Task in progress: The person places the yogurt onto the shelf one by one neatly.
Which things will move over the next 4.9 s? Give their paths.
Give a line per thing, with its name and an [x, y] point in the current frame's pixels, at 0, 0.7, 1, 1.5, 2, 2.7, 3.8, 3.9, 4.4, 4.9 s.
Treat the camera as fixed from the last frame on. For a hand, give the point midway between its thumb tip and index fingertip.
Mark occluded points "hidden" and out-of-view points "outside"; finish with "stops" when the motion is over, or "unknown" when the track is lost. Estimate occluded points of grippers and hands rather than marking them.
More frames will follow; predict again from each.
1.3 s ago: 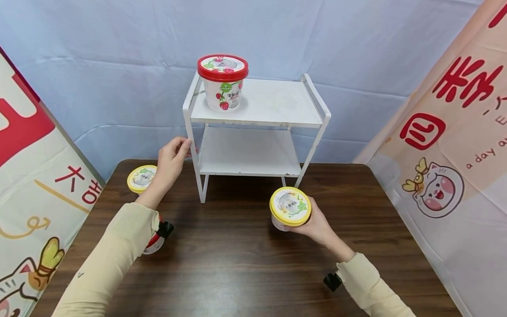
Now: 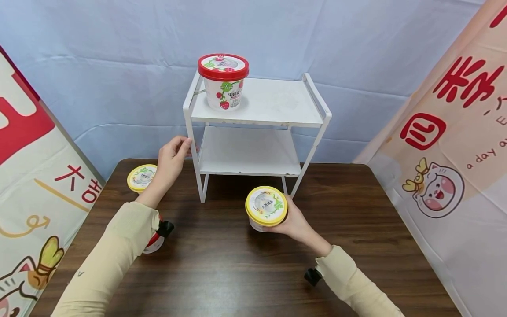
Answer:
yogurt cup with yellow lid: [266, 209] [253, 201] [249, 196] [246, 184] [244, 174] [239, 163] [230, 151] [229, 151] [227, 149] [224, 146]
right hand: [275, 210] [262, 203] [258, 196] [254, 185] [252, 175] [248, 164] [239, 152] [238, 152] [236, 150] [233, 147]

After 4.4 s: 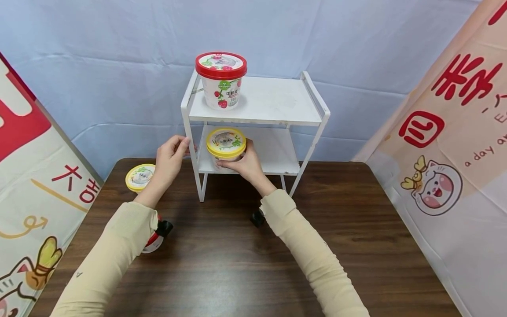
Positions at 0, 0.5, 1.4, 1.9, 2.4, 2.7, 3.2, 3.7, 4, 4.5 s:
right hand: [235, 149] [232, 146] [230, 141] [230, 144] [237, 150] [241, 154] [250, 162] [259, 174] [267, 183] [277, 190]

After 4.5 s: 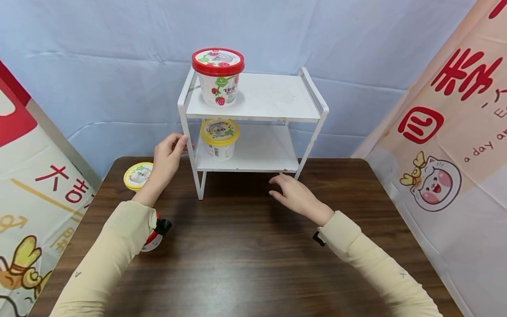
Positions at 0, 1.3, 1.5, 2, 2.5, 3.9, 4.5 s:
left hand: [194, 139] [194, 139] [195, 139] [194, 139] [195, 139] [196, 141] [197, 158]
right hand: [275, 188] [304, 180] [308, 175] [314, 160] [315, 150] stops

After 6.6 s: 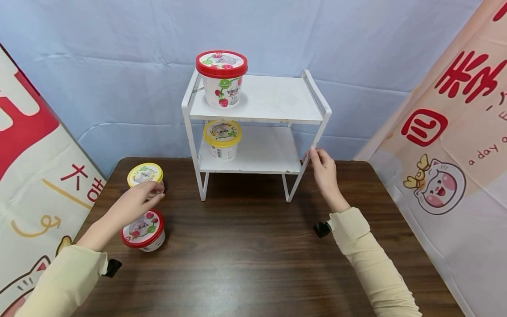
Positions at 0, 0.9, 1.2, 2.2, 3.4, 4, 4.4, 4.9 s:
left hand: [171, 193] [155, 200] [151, 204] [144, 224] [145, 232] [146, 231] [147, 230] [151, 228]

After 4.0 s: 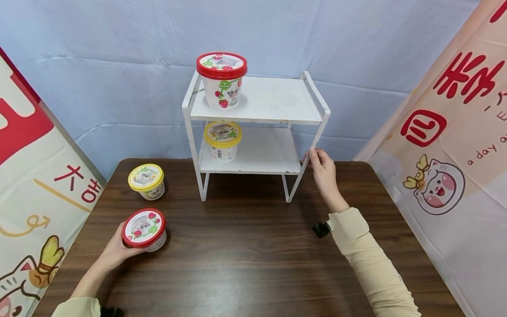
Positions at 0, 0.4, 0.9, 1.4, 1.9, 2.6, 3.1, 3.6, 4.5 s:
yogurt cup with red lid: [145, 230] [146, 229] [150, 227] [156, 224] [162, 221] [173, 218] [182, 217] [189, 214] [202, 208]
left hand: [147, 232] [148, 231] [152, 229] [158, 225] [165, 222] [174, 218] [183, 217] [190, 215] [203, 209]

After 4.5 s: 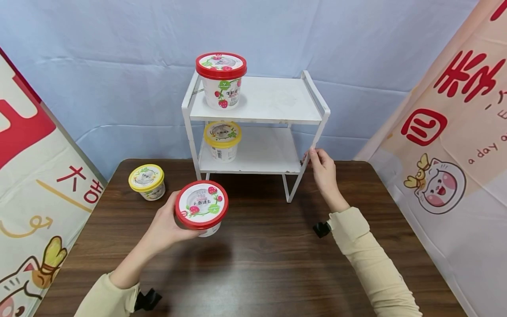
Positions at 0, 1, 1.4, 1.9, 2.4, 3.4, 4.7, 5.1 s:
yogurt cup with red lid: [202, 209] [217, 196] [223, 190] [228, 183] [234, 173] [247, 149] [266, 116] [271, 108]
left hand: [203, 210] [218, 196] [223, 191] [229, 183] [234, 172] [246, 149] [264, 116] [270, 105]

